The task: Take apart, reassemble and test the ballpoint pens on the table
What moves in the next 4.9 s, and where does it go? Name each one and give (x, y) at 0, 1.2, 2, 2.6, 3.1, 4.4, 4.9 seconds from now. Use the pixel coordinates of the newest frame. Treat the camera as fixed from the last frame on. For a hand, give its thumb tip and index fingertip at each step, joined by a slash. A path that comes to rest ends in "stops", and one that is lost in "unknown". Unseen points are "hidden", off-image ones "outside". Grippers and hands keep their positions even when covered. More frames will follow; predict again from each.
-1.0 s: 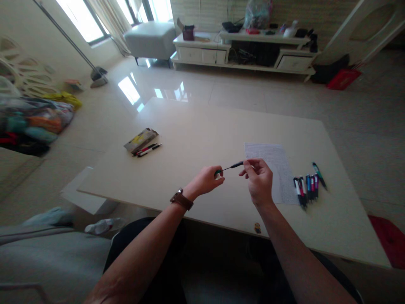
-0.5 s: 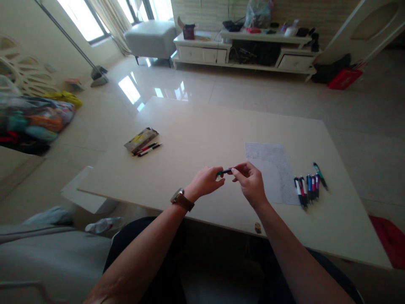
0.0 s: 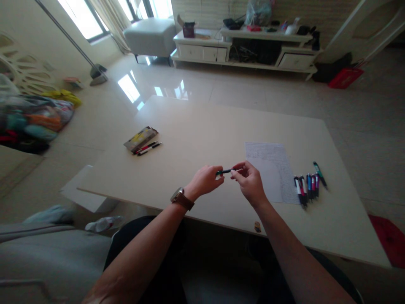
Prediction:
green ballpoint pen: (221, 172) (220, 173) (219, 173) (220, 174) (219, 174) (210, 170) (219, 173)
black pen grip section: (227, 171) (226, 173) (225, 174) (225, 174) (224, 174) (215, 167) (226, 172)
left hand: (223, 177)/(221, 178) (221, 176)/(220, 177) (219, 177)/(219, 175) (220, 177)/(219, 176) (220, 177)/(219, 175) (210, 174)/(210, 173) (222, 176)/(220, 176)
right hand: (231, 170)/(234, 169) (230, 167)/(233, 176) (229, 171)/(232, 178) (228, 170)/(231, 183) (226, 172)/(231, 180) (232, 173)/(233, 177) (231, 168)/(231, 174)

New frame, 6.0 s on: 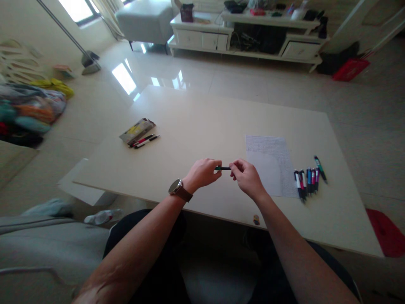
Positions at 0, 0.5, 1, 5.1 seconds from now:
green ballpoint pen: (220, 168) (222, 167) (223, 164) (211, 162)
black pen grip section: (227, 168) (227, 168) (232, 161) (235, 165)
left hand: (220, 171)/(220, 171) (226, 172)/(224, 168) (227, 165)/(225, 170) (217, 168)/(215, 164)
right hand: (230, 165)/(230, 169) (231, 166)/(233, 164) (237, 159)/(239, 157) (235, 162)/(235, 161)

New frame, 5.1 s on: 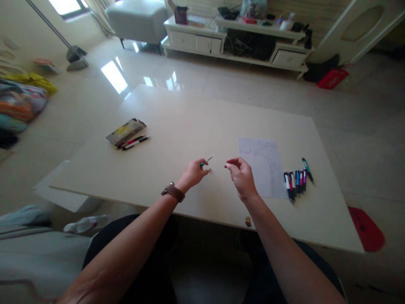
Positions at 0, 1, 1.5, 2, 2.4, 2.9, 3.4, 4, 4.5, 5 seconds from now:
green ballpoint pen: (203, 164) (206, 161) (206, 161) (209, 162) (214, 170) (215, 171) (214, 172) (214, 174) stops
black pen grip section: (227, 167) (230, 173) (231, 172) (233, 165) (236, 159) (232, 161) (220, 168) (219, 173) stops
left hand: (210, 170)/(208, 166) (221, 164)/(219, 165) (221, 164)/(216, 165) (222, 165)/(219, 168) (224, 174)/(226, 177) (223, 176)/(226, 178) (221, 177)/(223, 180) (222, 177)/(214, 183) stops
right hand: (227, 164)/(227, 163) (218, 169)/(221, 165) (218, 167)/(218, 168) unknown

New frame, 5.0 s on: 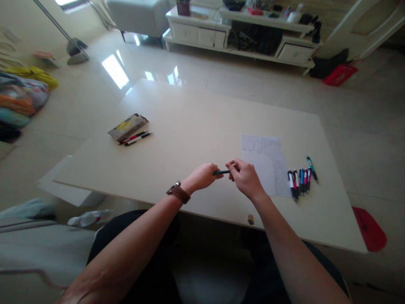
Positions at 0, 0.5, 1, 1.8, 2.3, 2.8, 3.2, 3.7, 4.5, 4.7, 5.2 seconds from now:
green ballpoint pen: (218, 172) (216, 170) (217, 171) (216, 170) (215, 169) (214, 158) (218, 163) stops
black pen grip section: (225, 171) (223, 170) (222, 170) (223, 169) (221, 167) (218, 153) (226, 160) (227, 162) (228, 165) stops
left hand: (223, 176)/(218, 180) (220, 171)/(216, 174) (220, 172)/(216, 175) (221, 171)/(217, 175) (223, 170)/(220, 175) (227, 162)/(226, 165) (225, 162)/(225, 169) (225, 165)/(225, 168) (226, 168)/(224, 165) stops
right hand: (226, 165)/(225, 170) (225, 165)/(228, 176) (224, 166)/(227, 171) (224, 165)/(227, 176) (224, 167)/(227, 169) (223, 165)/(225, 167) (234, 156)/(235, 156) (231, 161)/(231, 161) (232, 158)/(235, 173) (232, 158)/(234, 171) (231, 160)/(236, 173)

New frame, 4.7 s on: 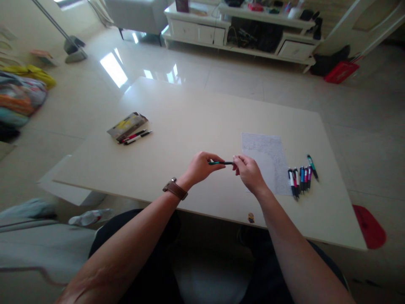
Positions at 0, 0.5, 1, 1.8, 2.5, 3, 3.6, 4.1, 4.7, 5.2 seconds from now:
green ballpoint pen: (218, 163) (218, 164) (219, 163) (219, 162) (267, 149) (258, 158) (238, 170) (229, 176) stops
black pen grip section: (228, 163) (229, 164) (229, 163) (224, 162) (257, 159) (251, 167) (228, 176) (223, 177) stops
scribbled sheet of paper: (265, 164) (265, 164) (265, 164) (241, 164) (241, 167) (231, 185) (227, 198) stops
left hand: (226, 166)/(224, 163) (226, 167)/(225, 163) (225, 166)/(224, 163) (220, 164)/(222, 164) (221, 182)/(225, 176) (217, 184)/(223, 174) (207, 192)/(214, 165) (208, 195)/(216, 167) (206, 191)/(216, 167) (206, 192)/(216, 167)
right hand: (232, 156)/(234, 169) (231, 159)/(237, 172) (233, 155)/(235, 172) (223, 171)/(221, 163) (256, 144)/(246, 151) (265, 143)/(256, 162) (233, 160)/(224, 170) (218, 178)/(218, 180) stops

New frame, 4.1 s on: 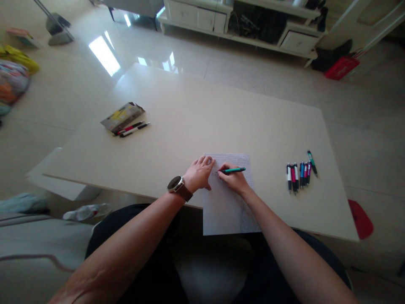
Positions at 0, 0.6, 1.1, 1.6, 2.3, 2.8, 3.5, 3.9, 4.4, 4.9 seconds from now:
green ballpoint pen: (233, 171) (232, 171) (234, 170) (240, 162) (271, 164) (304, 181) stops
scribbled sheet of paper: (230, 193) (230, 193) (230, 193) (230, 193) (241, 187) (240, 186) (264, 180) stops
white pen with black grip: (135, 130) (135, 130) (135, 130) (135, 130) (135, 130) (135, 130) (135, 130) (135, 130) (142, 135) (226, 166)
left hand: (209, 189)/(217, 161) (206, 186)/(217, 161) (207, 186)/(217, 162) (207, 187)/(217, 161) (214, 178)/(222, 158) (212, 177)/(215, 165) (178, 180)/(180, 163) (145, 149)/(140, 137) (144, 141)/(146, 139) (213, 162)/(217, 165)
right hand: (219, 173)/(220, 174) (221, 175)/(222, 177) (221, 174)/(222, 176) (226, 163)/(224, 167) (262, 163)/(264, 160) (262, 181)/(262, 173) (280, 178)/(276, 169) (296, 179)/(296, 171) (274, 185)/(270, 177) (239, 161)/(236, 169)

